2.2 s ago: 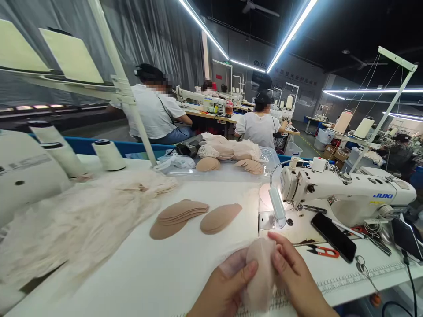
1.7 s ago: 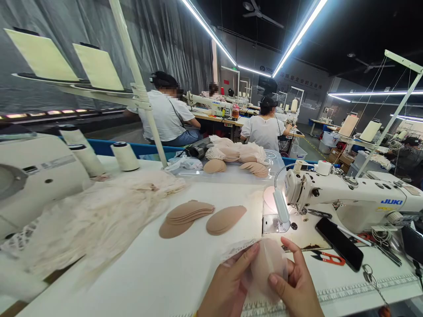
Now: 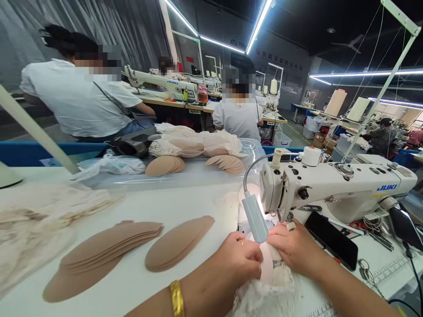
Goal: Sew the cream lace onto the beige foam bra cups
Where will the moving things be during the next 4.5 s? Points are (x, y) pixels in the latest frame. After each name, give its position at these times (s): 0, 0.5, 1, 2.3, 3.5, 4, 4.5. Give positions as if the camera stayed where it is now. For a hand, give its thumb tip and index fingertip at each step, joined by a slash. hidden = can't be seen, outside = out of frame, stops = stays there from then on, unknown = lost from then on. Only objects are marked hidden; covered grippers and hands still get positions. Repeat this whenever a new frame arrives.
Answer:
beige foam cup with cream lace: (266, 275) (265, 275) (262, 269) (255, 257) (260, 248) (259, 243) (260, 243)
left hand: (244, 289)/(255, 286) (243, 284)/(255, 288) (234, 267)/(248, 274) (234, 255)/(246, 257) (240, 250)/(258, 255) (235, 245)/(256, 250) (240, 242)/(256, 247)
right hand: (275, 241)/(266, 251) (277, 241)/(264, 246) (279, 238)/(265, 242) (282, 234)/(272, 236) (270, 243)/(263, 244) (274, 240)/(270, 244) (279, 230)/(272, 231)

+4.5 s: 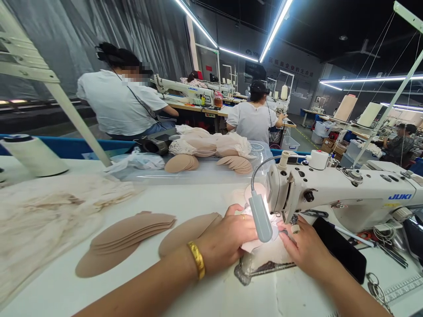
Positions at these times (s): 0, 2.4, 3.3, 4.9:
beige foam cup with cream lace: (264, 244) (248, 207) (239, 243) outside
left hand: (244, 241)/(260, 248) (252, 177)/(251, 177) (227, 249)/(238, 258) outside
right hand: (283, 233)/(277, 233) (281, 241)/(277, 248) (281, 241)/(275, 244) outside

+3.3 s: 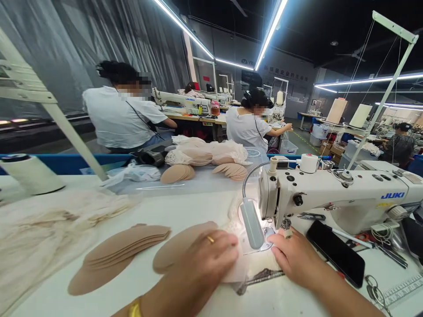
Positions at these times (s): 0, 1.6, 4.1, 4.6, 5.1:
beige foam cup with cream lace: (235, 251) outside hidden hidden hidden
orange thread snips: hidden (326, 279) (326, 279) (326, 279) (298, 280)
left hand: (222, 258)/(234, 267) outside outside unknown
right hand: (279, 247)/(272, 251) outside unknown

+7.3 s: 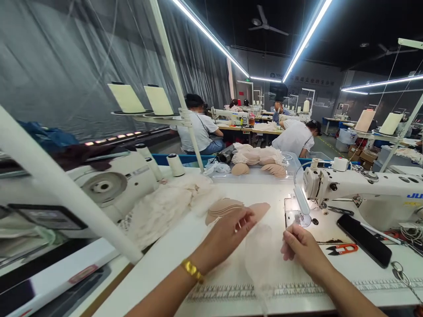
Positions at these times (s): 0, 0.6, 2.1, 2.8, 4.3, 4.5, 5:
cream lace and mesh piece: (263, 257) (269, 257) (285, 224) (296, 230) (300, 230) (300, 230) (296, 229)
beige foam bra cup: (226, 206) (239, 200) (281, 233) (295, 231) (301, 228) (301, 229) (297, 229)
left hand: (254, 219)/(252, 222) (237, 198)/(238, 200) unknown
right hand: (282, 230)/(287, 244) (285, 224)/(285, 236) (302, 231)/(298, 240) (307, 237)/(303, 244) (309, 228)/(305, 231) stops

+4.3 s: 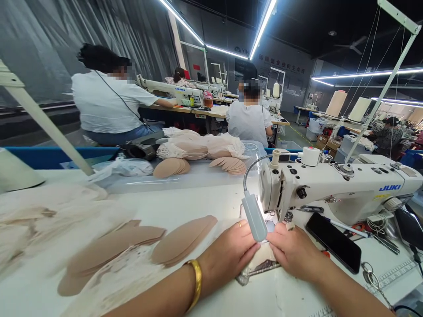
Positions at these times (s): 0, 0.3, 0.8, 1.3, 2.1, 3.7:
cream lace and mesh piece: (262, 250) (263, 250) (256, 250) (208, 292) outside outside
beige foam bra cup: (262, 253) (262, 253) (256, 253) (222, 291) outside (259, 298)
right hand: (275, 243)/(269, 249) (276, 243)/(271, 249) (274, 243)/(268, 251) (238, 304)/(247, 261) outside/(264, 260) (265, 284)/(265, 272)

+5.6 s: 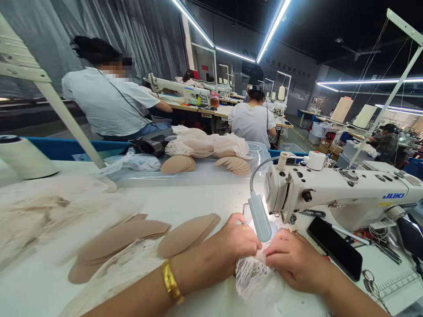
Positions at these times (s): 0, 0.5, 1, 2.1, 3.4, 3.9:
cream lace and mesh piece: (258, 273) (264, 264) (269, 253) (261, 250) (268, 246) (266, 248)
beige foam bra cup: (262, 254) (265, 245) (266, 237) (262, 257) (267, 251) (267, 251)
left hand: (249, 247)/(244, 267) (255, 242)/(252, 261) (267, 237)/(273, 245) (242, 254)/(252, 262) unknown
right hand: (275, 259)/(268, 272) (286, 253)/(278, 261) (289, 234)/(279, 236) (284, 247)/(272, 254) (285, 234)/(274, 230) (283, 250)/(276, 257)

